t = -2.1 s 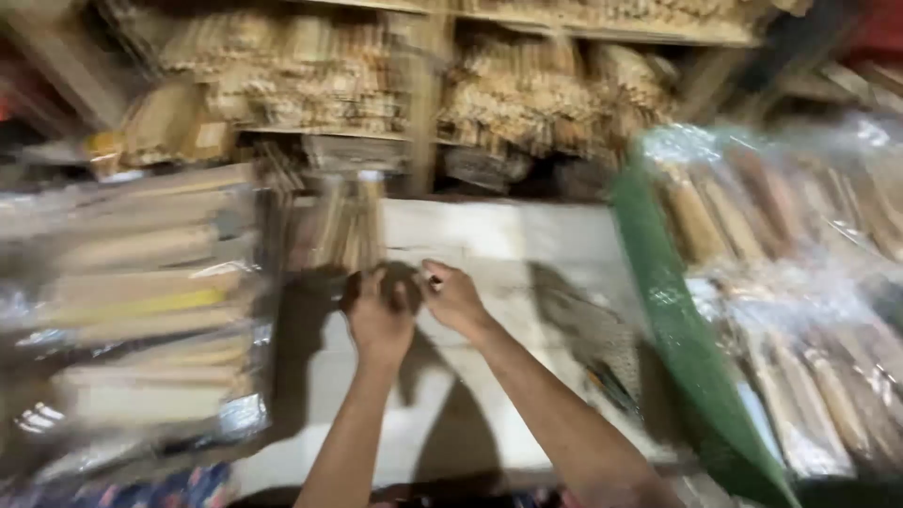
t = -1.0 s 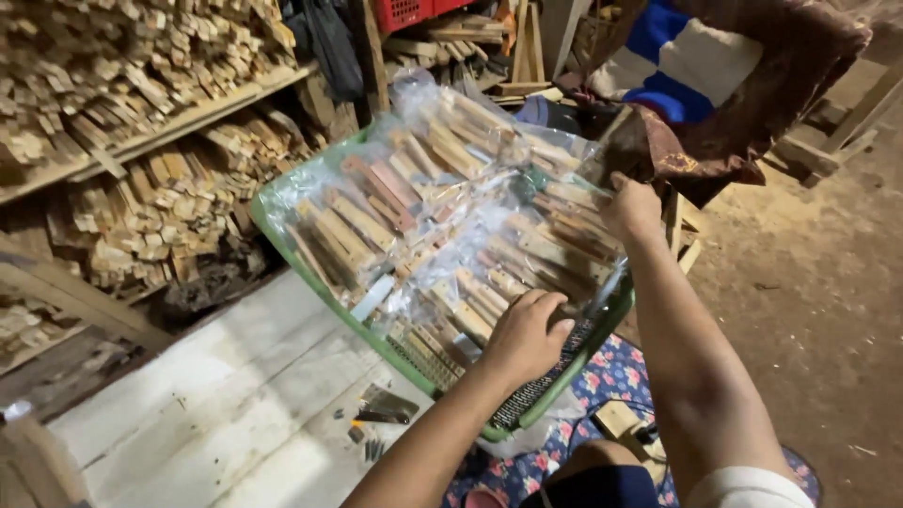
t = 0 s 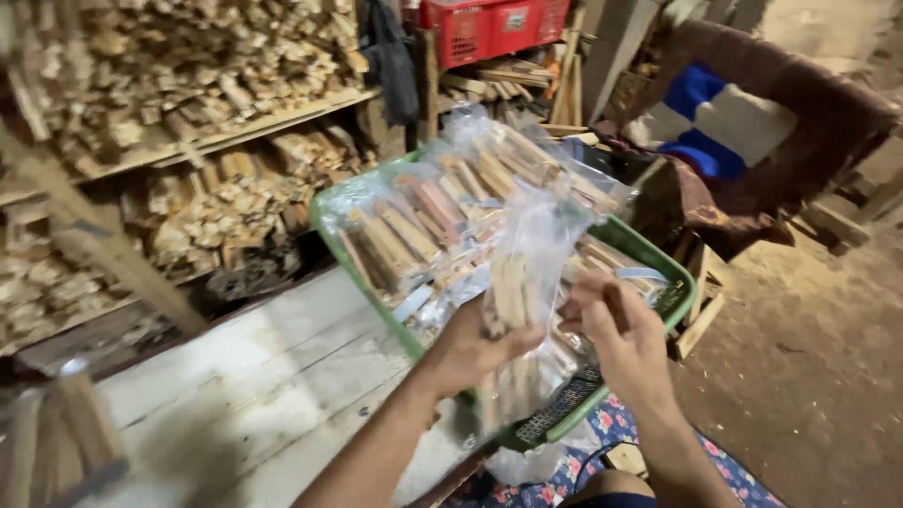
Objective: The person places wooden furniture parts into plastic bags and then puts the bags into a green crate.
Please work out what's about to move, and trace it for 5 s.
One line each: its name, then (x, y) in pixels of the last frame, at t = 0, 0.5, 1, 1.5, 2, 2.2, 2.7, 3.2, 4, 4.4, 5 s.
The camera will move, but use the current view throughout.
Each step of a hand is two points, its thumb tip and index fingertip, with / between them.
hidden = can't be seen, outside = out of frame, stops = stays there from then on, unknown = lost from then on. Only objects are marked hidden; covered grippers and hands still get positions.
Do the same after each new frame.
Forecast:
clear bag of pale wooden slats: (516, 310) (246, 501) outside outside outside outside outside outside outside outside outside
left hand: (545, 336)/(548, 306) (311, 475)/(293, 449) (290, 496)/(285, 465) (250, 486)/(262, 482) (178, 490)/(208, 484) (248, 506)/(231, 477) (201, 493)/(217, 474) outside/(201, 505) outside (238, 496)/(255, 483) (246, 491)/(253, 483)
right hand: (586, 302)/(570, 282) (317, 446)/(333, 435) (295, 503)/(284, 473) outside/(311, 489) (306, 468)/(306, 465) (306, 473)/(309, 459) (289, 458)/(289, 446) (310, 451)/(294, 462) (265, 475)/(260, 477) (280, 475)/(266, 481) outside

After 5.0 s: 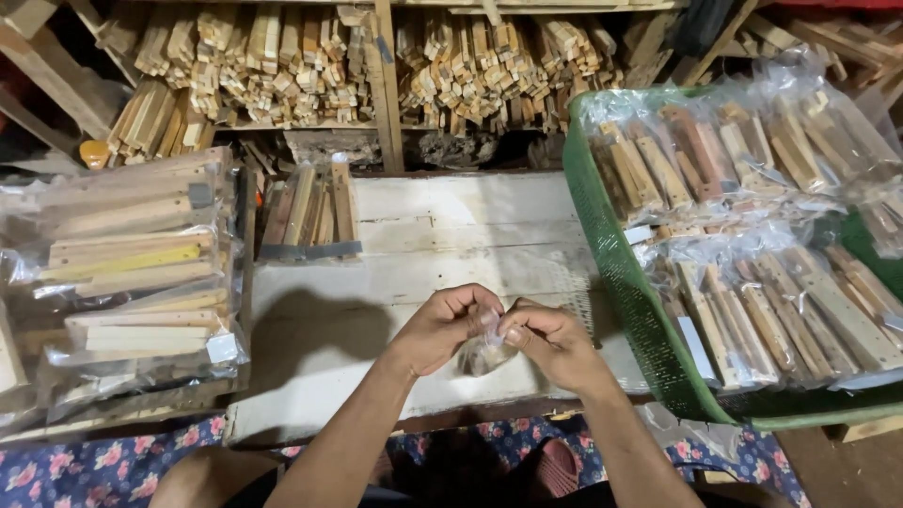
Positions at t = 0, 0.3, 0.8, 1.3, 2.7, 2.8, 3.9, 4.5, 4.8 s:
clear bag of pale wooden slats: (485, 346) (483, 348) (493, 337) (487, 329) (521, 313) (519, 316) (416, 237) (378, 193) (386, 212)
small metal stapler with yellow tip: hidden hidden hidden (562, 333) (539, 304) (539, 304) (566, 326) stops
left hand: (499, 313)/(503, 310) (498, 324)/(498, 301) (509, 330)/(499, 316) (491, 299)/(496, 298) (539, 313)/(533, 275) (545, 317)/(539, 278) (417, 227)/(403, 232) (376, 227)/(370, 216) (475, 261)/(474, 252)
right hand: (504, 331)/(496, 342) (492, 334)/(499, 286) (498, 312)/(502, 311) (550, 324)/(559, 315) (539, 308)/(534, 286) (543, 305)/(538, 288) (421, 238)/(436, 236) (384, 210)/(399, 221) (470, 274)/(469, 277)

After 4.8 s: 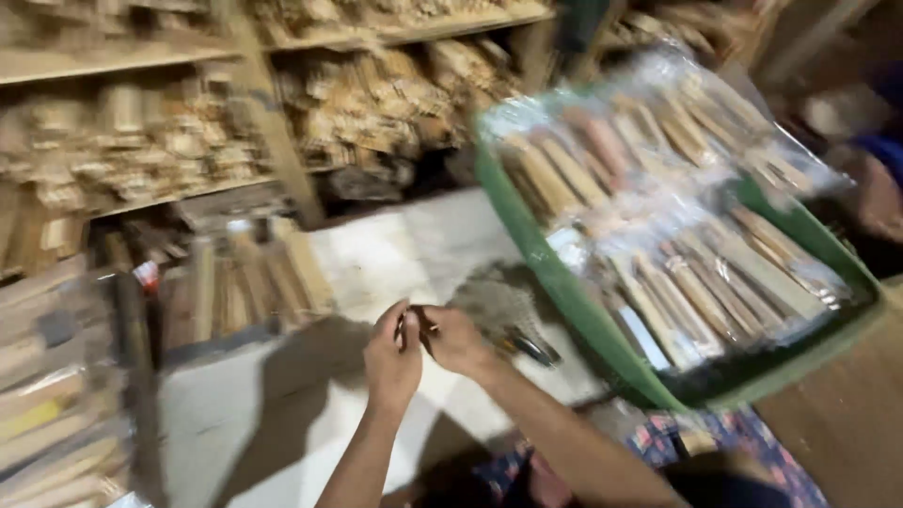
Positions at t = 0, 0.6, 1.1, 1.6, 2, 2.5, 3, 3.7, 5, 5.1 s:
clear bag of pale and pinkish wooden slats: (783, 172) (783, 172) (753, 152) (762, 181) (901, 142) (539, 340) (463, 382) (468, 394) (483, 396) (486, 394)
left hand: (408, 314)/(406, 302) (601, 326)/(601, 302) (618, 322)/(605, 310) (785, 276)/(778, 245) (833, 232)/(787, 201) (563, 374)/(550, 340) (481, 435)/(469, 379) (470, 423)/(465, 363) (487, 364)/(485, 364) (478, 360)/(486, 360)
right hand: (408, 325)/(409, 328) (582, 197)/(579, 188) (794, 115)/(787, 103) (769, 159)/(761, 158) outside (678, 342)/(679, 288) (507, 439)/(473, 365) (536, 423)/(518, 411) (530, 380)/(561, 370) (540, 379)/(568, 375)

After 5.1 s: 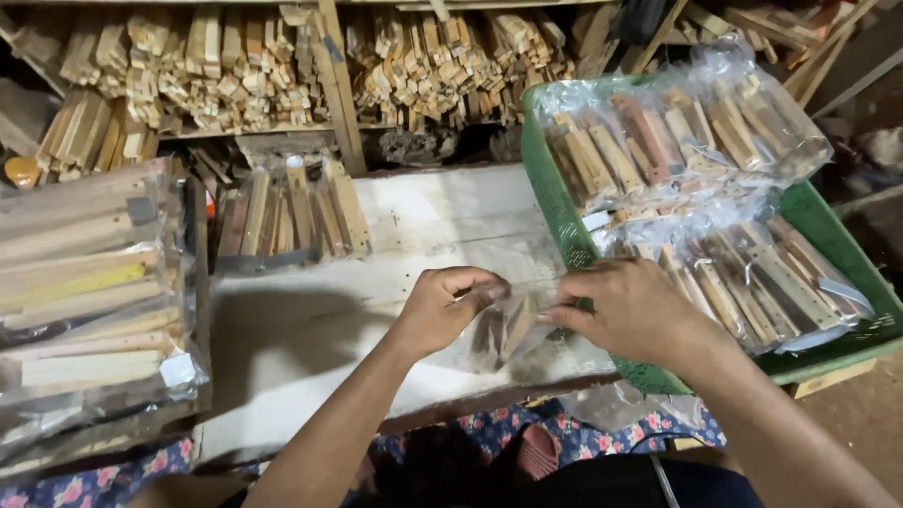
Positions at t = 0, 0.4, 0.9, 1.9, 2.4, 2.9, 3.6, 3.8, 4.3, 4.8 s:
clear bag of pale and pinkish wooden slats: (499, 325) (514, 327) (509, 310) (511, 319) (524, 325) (522, 320) (506, 320) (503, 312) stops
left hand: (499, 288)/(506, 290) (503, 302)/(486, 293) (516, 360)/(481, 289) (509, 318)/(507, 301) (531, 321)/(522, 293) (525, 309)/(516, 295) (511, 295)/(507, 277) (499, 272)/(494, 266) (501, 267)/(482, 263) (494, 271)/(510, 268)
right hand: (551, 312)/(577, 316) (566, 311)/(571, 297) (516, 286)/(523, 307) (535, 299)/(553, 275) (573, 328)/(585, 327) (564, 317)/(573, 316) (544, 296)/(548, 283) (555, 294)/(558, 276) (538, 299)/(550, 254) (558, 294)/(548, 285)

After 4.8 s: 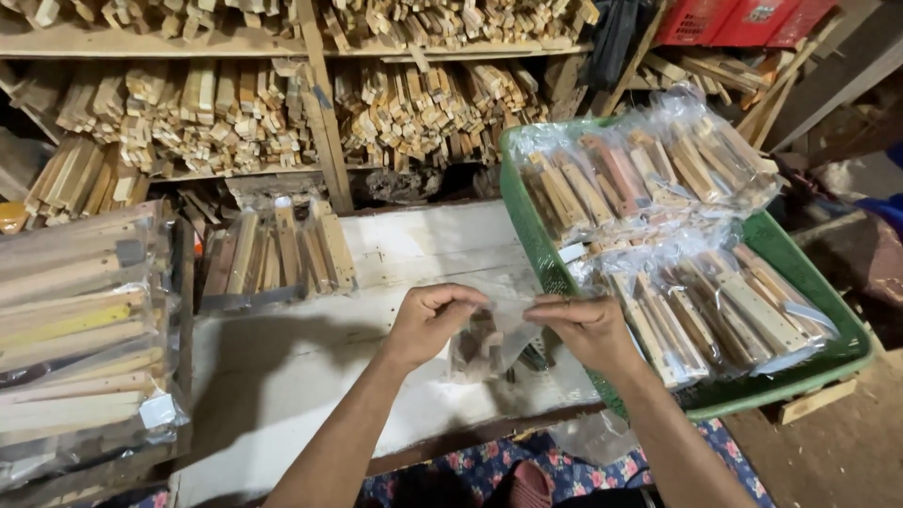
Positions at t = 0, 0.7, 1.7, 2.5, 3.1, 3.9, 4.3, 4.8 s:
clear bag of pale and pinkish wooden slats: (487, 336) (489, 340) (486, 346) (485, 357) (474, 335) (469, 349) (470, 348) (476, 346)
small metal stapler with yellow tip: (529, 356) (529, 356) hidden hidden (519, 337) (506, 308) stops
left hand: (474, 298)/(489, 295) (498, 317)/(508, 302) (478, 302)/(495, 305) (501, 311)/(488, 286) (481, 288)/(486, 287) (483, 306)/(494, 301) (489, 305)/(490, 300) (506, 328)/(501, 297)
right hand: (536, 319)/(527, 311) (540, 307)/(524, 307) (520, 313)/(510, 317) (497, 321)/(504, 310) (507, 332)/(518, 313) (503, 327)/(506, 289) (500, 340)/(503, 299) (506, 319)/(499, 300)

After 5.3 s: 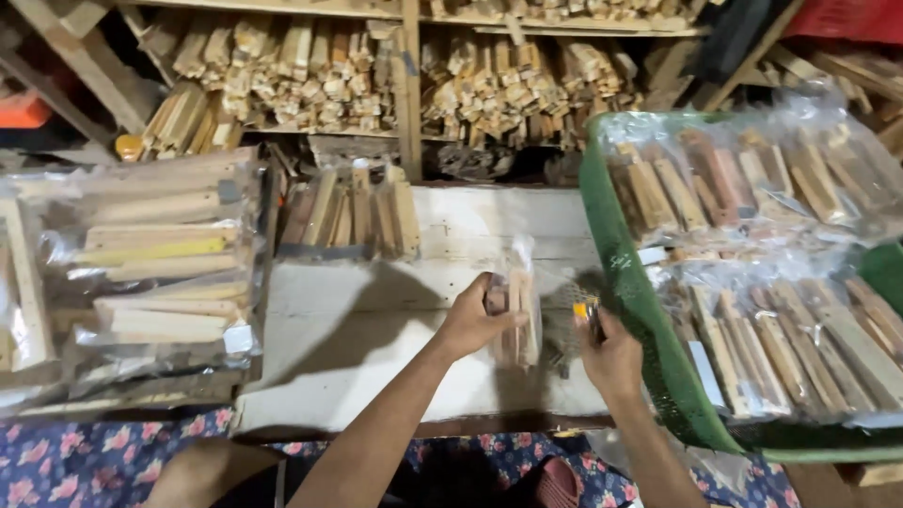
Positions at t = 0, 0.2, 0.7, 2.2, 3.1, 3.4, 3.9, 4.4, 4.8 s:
clear bag of pale and pinkish wooden slats: (516, 310) (492, 314) (464, 241) (445, 218) stops
clear bag of wide grey-beige wooden slats: (851, 343) (851, 343) hidden (869, 345) (700, 347) (580, 344) (562, 357) (576, 355) (582, 343)
small metal stapler with yellow tip: (588, 319) (586, 350) (594, 360) stops
left hand: (533, 318)/(508, 281) (498, 294)/(481, 289) (475, 234)/(449, 235) (832, 396)/(817, 372) (689, 277)/(691, 303) (547, 283)/(567, 294) (556, 312)/(554, 319) (557, 311)/(574, 311) (565, 317)/(569, 307)
right hand: (576, 322)/(591, 320) (579, 350)/(588, 333) (471, 255)/(478, 248) (818, 332)/(834, 338) (703, 316)/(706, 314) (614, 306)/(608, 317) (587, 377)/(633, 279) (617, 336)/(605, 329) (638, 332)/(625, 314)

